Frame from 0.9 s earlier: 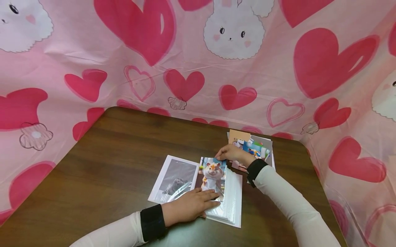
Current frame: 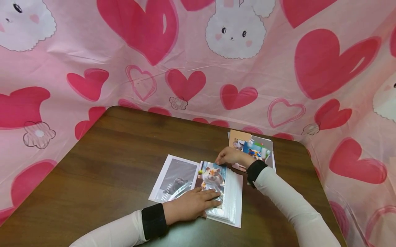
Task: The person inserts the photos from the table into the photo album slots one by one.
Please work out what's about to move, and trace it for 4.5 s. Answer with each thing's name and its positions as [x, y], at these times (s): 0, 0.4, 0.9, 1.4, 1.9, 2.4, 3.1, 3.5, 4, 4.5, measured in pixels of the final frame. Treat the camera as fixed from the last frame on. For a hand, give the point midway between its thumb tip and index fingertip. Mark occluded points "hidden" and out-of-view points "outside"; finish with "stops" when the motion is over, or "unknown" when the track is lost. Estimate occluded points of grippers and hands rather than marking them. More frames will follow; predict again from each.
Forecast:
left hand: [212, 212] [212, 214] [212, 213] [213, 213] [214, 211] [214, 207] [215, 207] [186, 191] [165, 195] [172, 194]
right hand: [213, 164] [212, 170] [214, 172] [213, 171] [212, 169] [251, 153] [255, 153] [263, 145] [264, 154] [260, 156]

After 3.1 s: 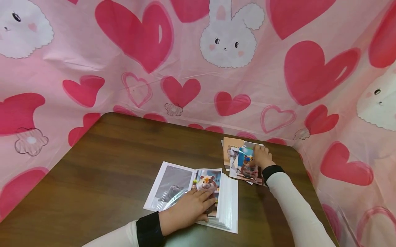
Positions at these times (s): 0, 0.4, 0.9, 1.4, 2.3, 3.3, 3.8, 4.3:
white photo album: [191, 196] [192, 196] [191, 196] [191, 195] [192, 194] [203, 194] stops
hamster with sunglasses photo: [248, 164] [248, 161] [247, 161] [245, 162] [243, 154] [211, 147] [211, 148] [208, 148]
left hand: [210, 211] [182, 196] [161, 201] [167, 199] [154, 201] [169, 204] stops
right hand: [249, 157] [257, 149] [257, 158] [253, 160] [251, 154] [219, 146] [219, 151] [215, 151]

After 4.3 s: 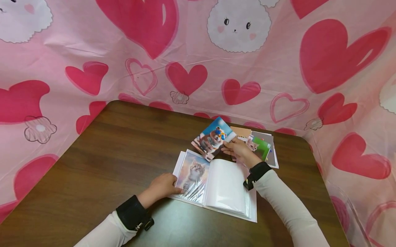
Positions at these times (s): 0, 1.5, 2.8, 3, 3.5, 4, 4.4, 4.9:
white photo album: [209, 185] [209, 184] [209, 184] [210, 184] [208, 184] [200, 184] stops
hamster with sunglasses photo: [214, 139] [212, 135] [211, 135] [214, 135] [214, 137] [219, 138] [227, 136] [227, 142]
left hand: [175, 193] [196, 193] [196, 192] [200, 191] [227, 195] [216, 196] stops
right hand: [222, 142] [219, 139] [219, 138] [222, 139] [223, 142] [227, 142] [234, 141] [235, 145]

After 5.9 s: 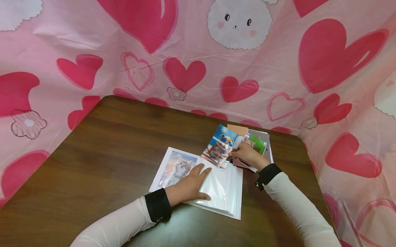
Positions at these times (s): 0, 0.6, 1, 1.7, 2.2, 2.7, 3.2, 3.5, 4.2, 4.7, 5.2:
hamster with sunglasses photo: [222, 147] [220, 145] [217, 147] [214, 156] [211, 174] [210, 179] [210, 180] [209, 181] [206, 181] stops
left hand: [208, 185] [209, 186] [209, 186] [208, 200] [210, 200] [211, 199] [211, 199] [210, 197] [204, 198] [202, 200] [206, 199]
right hand: [226, 153] [224, 152] [226, 154] [219, 141] [216, 154] [216, 159] [215, 163] [218, 158] [255, 147] [256, 147] [257, 143]

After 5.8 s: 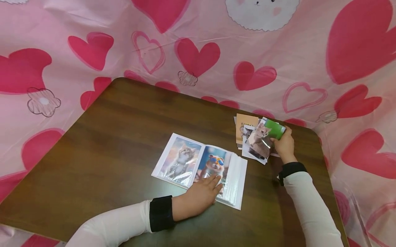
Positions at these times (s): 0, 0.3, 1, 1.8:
ginger kitten photo with green background: [265, 138] [265, 135] [264, 128] hidden
right hand: [278, 133] [275, 135] [269, 132] unknown

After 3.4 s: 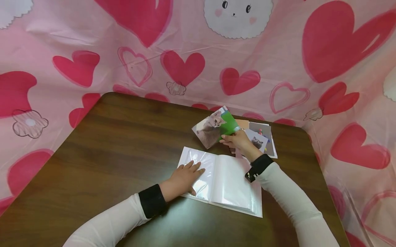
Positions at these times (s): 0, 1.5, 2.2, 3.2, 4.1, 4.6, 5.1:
white photo album: [215, 180] [215, 182] [215, 183] [211, 182] [199, 178] stops
ginger kitten photo with green background: [215, 128] [204, 144] [199, 164] [187, 175] stops
dark gray cat photo: [255, 143] [255, 143] [255, 143] [251, 149] [254, 145] [244, 140] [233, 134]
left hand: [197, 184] [196, 185] [201, 196] [197, 191] [190, 176] [219, 190] [220, 194]
right hand: [220, 135] [215, 149] [208, 143] [256, 142] [264, 144] unknown

